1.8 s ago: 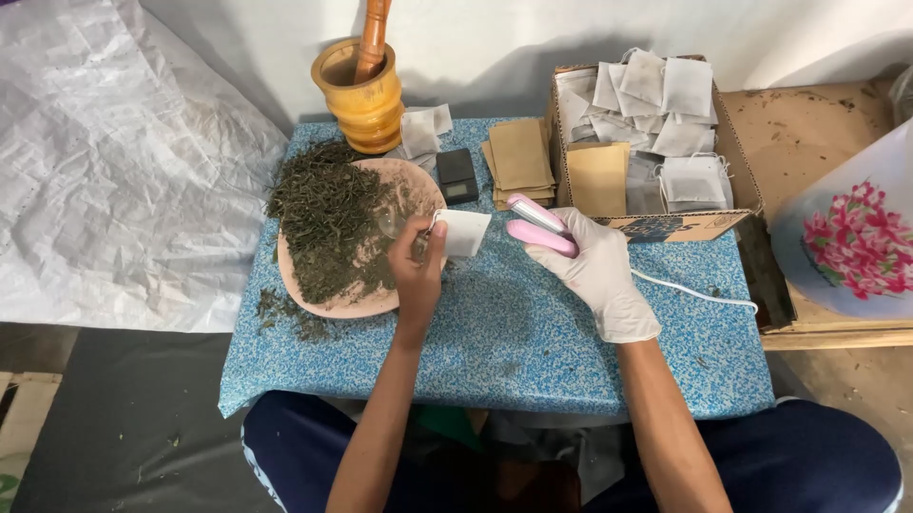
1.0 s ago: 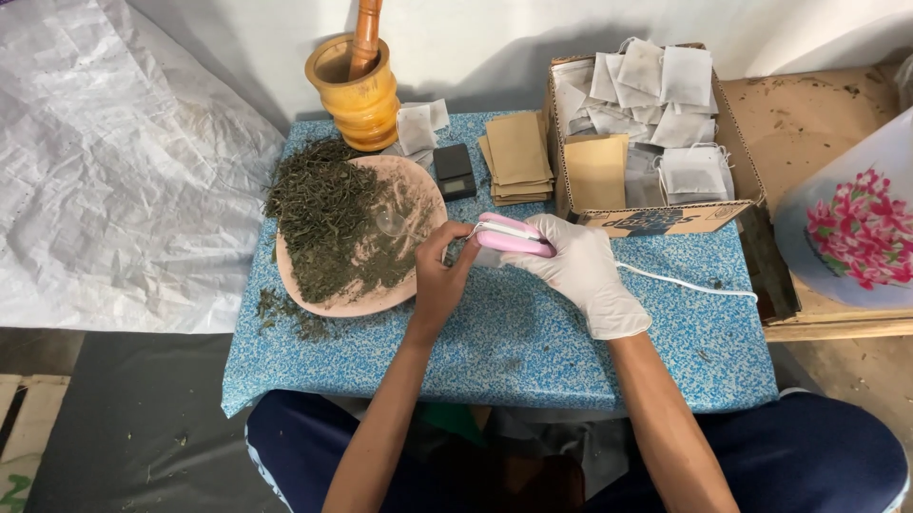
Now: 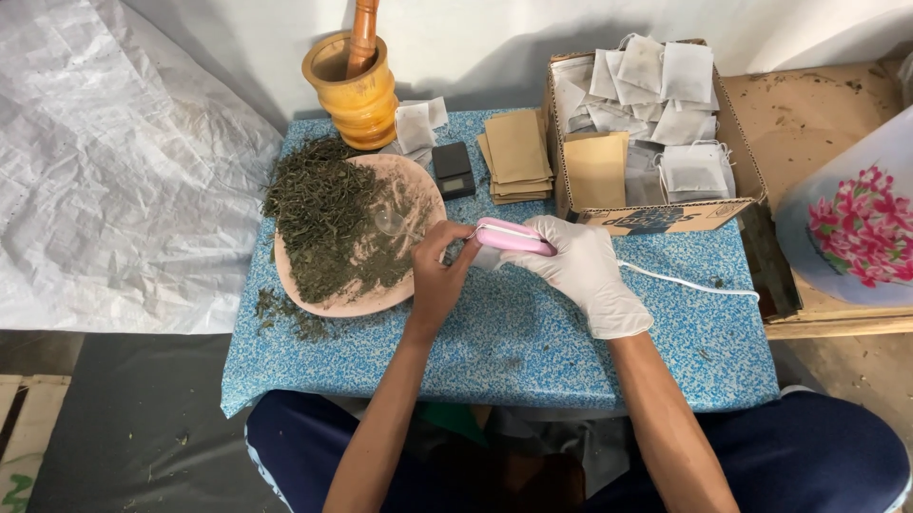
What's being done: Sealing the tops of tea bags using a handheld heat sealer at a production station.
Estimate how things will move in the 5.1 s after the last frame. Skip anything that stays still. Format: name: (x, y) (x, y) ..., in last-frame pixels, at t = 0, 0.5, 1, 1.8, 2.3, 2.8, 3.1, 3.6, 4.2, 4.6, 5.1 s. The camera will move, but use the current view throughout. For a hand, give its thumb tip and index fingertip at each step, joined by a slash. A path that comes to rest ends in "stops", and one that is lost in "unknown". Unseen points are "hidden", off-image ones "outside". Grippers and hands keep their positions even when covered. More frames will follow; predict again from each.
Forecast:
pink handheld heat sealer: (518, 238) (519, 238) (520, 237) (522, 239) (522, 239) (522, 238) (523, 237) (525, 237) (526, 236) (527, 237) (523, 257)
white tea bag: (486, 256) (489, 254) (490, 252) (489, 252) (486, 249) (487, 247) (485, 243) (478, 237) (472, 233) (466, 232) (436, 226)
left hand: (480, 232)/(477, 234) (481, 233)/(480, 236) (480, 232)/(479, 237) (480, 230)/(481, 238) (478, 230)/(477, 238) (476, 230)/(474, 236) (473, 227)/(471, 236) (464, 225)/(463, 233) (454, 223)/(455, 231) (447, 223)/(446, 230) (414, 219)/(422, 228)
right hand: (507, 259)/(522, 235) (506, 257)/(523, 233) (506, 257)/(523, 231) (508, 256)/(523, 231) (509, 257)/(525, 232) (509, 257)/(527, 232) (510, 257)/(528, 232) (510, 256)/(527, 233) (511, 257)/(528, 235) (514, 257)/(529, 236) (513, 279)/(530, 256)

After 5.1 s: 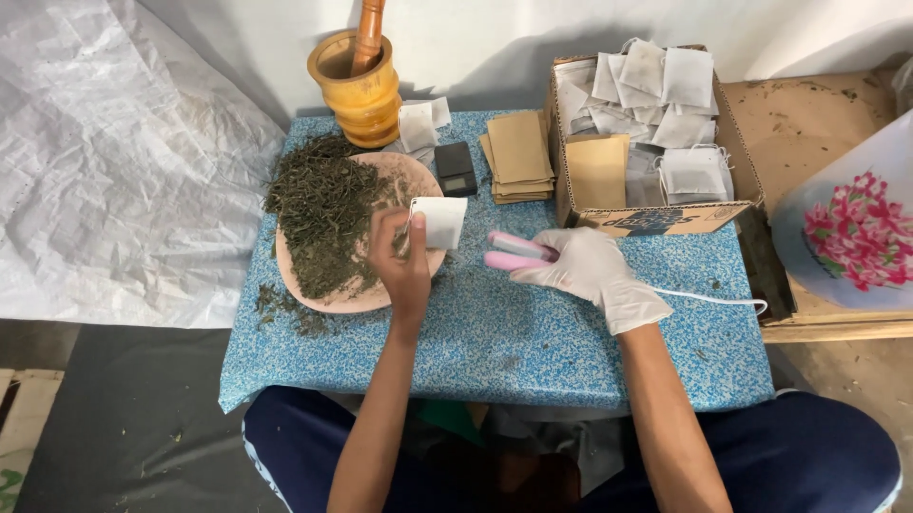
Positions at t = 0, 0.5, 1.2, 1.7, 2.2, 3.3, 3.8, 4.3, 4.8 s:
pink handheld heat sealer: (525, 255) (520, 278) stops
white tea bag: (439, 222) (475, 238) (494, 290) stops
brown paper sachet: (519, 147) (519, 147) (519, 147) (519, 147) (519, 147) (511, 209) (492, 223) (497, 224) (485, 221)
left hand: (418, 215)/(426, 224) (459, 223)/(459, 214) (492, 241)/(494, 238) (492, 219)/(490, 200) (512, 202)/(522, 158) (505, 208)/(513, 194) (473, 212)/(471, 189) (438, 216)/(443, 195) (435, 211)/(441, 199)
right hand: (514, 276)/(531, 255) (508, 286)/(521, 253) (527, 245)/(513, 238) (508, 231)/(523, 166) (493, 241)/(518, 172) (532, 218)/(532, 187) (537, 212)/(530, 215) (545, 206)/(537, 201) (528, 220)/(521, 188)

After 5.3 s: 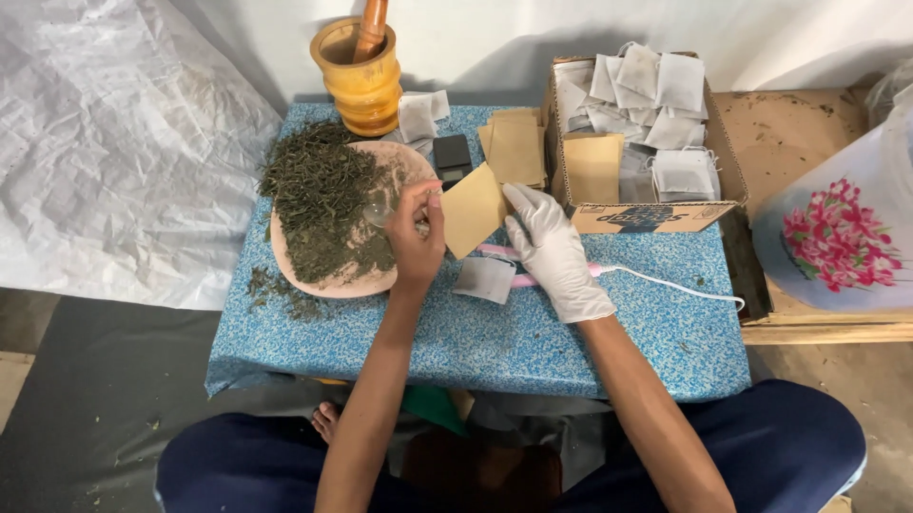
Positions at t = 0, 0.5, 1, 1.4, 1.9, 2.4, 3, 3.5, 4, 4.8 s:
brown paper sachet: (472, 209) (487, 216) (479, 210) (501, 190) (495, 192) (497, 198) (484, 200) (469, 183) (472, 177) (490, 186)
left hand: (430, 196)/(438, 185) (480, 201)/(473, 197) (498, 211)/(486, 195) (519, 203)/(502, 147) (518, 218)/(501, 150) (526, 225)/(503, 156) (513, 215)/(482, 218) (503, 200)/(485, 215) (500, 203)/(493, 211) (491, 202)/(485, 217)
right hand: (503, 215)/(500, 182) (473, 252)/(501, 221) (498, 215)/(502, 217) (523, 205)/(515, 196) (522, 200)/(516, 192) (522, 203)/(519, 204) (503, 212)/(503, 213) (506, 211)/(505, 209) (503, 209)/(501, 202) (495, 217)/(499, 204)

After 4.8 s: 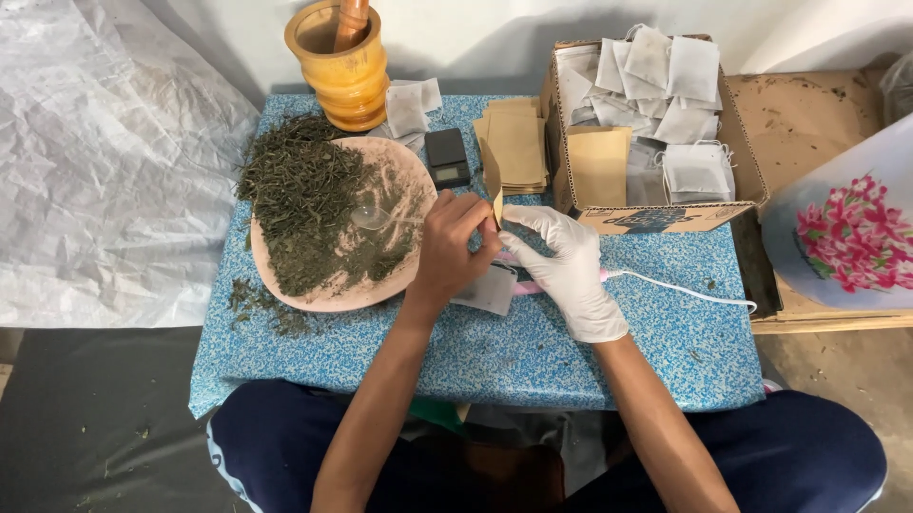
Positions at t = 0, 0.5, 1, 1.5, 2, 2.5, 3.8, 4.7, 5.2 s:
brown paper sachet: (494, 198) (482, 207) (504, 194) (504, 208) (505, 218) (510, 220) (504, 220) stops
left hand: (496, 217)/(489, 232) (499, 223)/(492, 236) (506, 224)/(505, 181) (515, 216)/(496, 175) (512, 223)/(494, 187) (526, 227)/(506, 190) (539, 245)/(508, 184) (524, 236)/(501, 195) (532, 236)/(500, 191)
right hand: (501, 233)/(505, 219) (524, 217)/(512, 222) (529, 215)/(533, 203) (519, 216)/(525, 209) (497, 232)/(501, 221) (492, 244)/(491, 232) (484, 249)/(494, 225) (487, 245)/(489, 221) (484, 241)/(497, 225)

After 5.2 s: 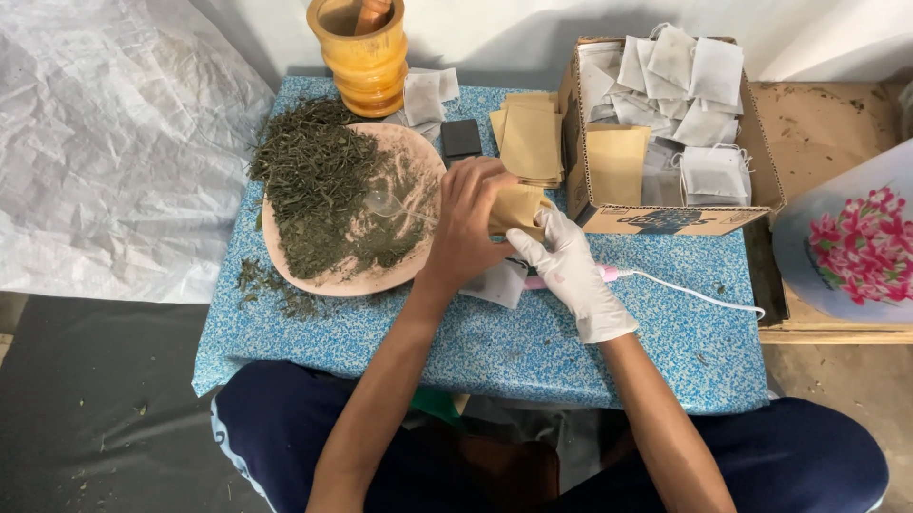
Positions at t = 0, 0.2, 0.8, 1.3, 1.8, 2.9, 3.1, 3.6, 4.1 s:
white tea bag: (498, 284) (498, 284) (498, 284) (498, 284) (491, 281) (540, 202) (548, 210) (548, 211) (532, 174)
brown paper sachet: (516, 209) (512, 208) (497, 196) (495, 195) (496, 194) (523, 234) (535, 244) (527, 236) (506, 209)
left hand: (546, 229)/(517, 182) (541, 225)/(516, 184) (530, 209)/(503, 171) (527, 210)/(496, 165) (527, 210)/(495, 163) (557, 269)/(532, 216) (569, 283)/(547, 230) (559, 262)/(533, 222) (539, 227)/(509, 183)
right hand: (497, 232)/(510, 217) (506, 227)/(511, 215) (541, 227)/(535, 225) (512, 254)/(535, 265) (508, 273)/(530, 274) (557, 199)/(567, 208) (552, 203)/(564, 209) (563, 196)/(562, 200) (566, 218)/(546, 197)

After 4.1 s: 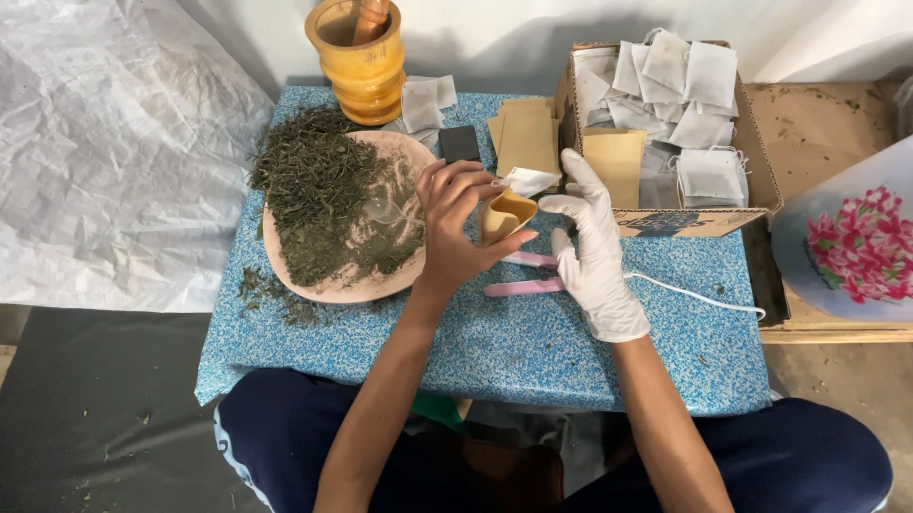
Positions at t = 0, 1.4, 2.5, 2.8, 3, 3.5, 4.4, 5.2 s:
white tea bag: (529, 182) (558, 166) (544, 186) (542, 186) (541, 187) (542, 185) (535, 175) (529, 179)
brown paper sachet: (505, 217) (495, 199) (487, 194) stops
left hand: (537, 233)/(507, 191) (532, 220)/(496, 167) (526, 218)/(486, 162) (527, 217)/(484, 161) (526, 216)/(480, 159) stops
right hand: (565, 225)/(544, 204) (571, 225)/(569, 161) (573, 231)/(560, 188) (572, 228)/(557, 191) (574, 227)/(557, 193) (570, 227)/(553, 193) (547, 235)/(545, 168) (537, 239)/(534, 180)

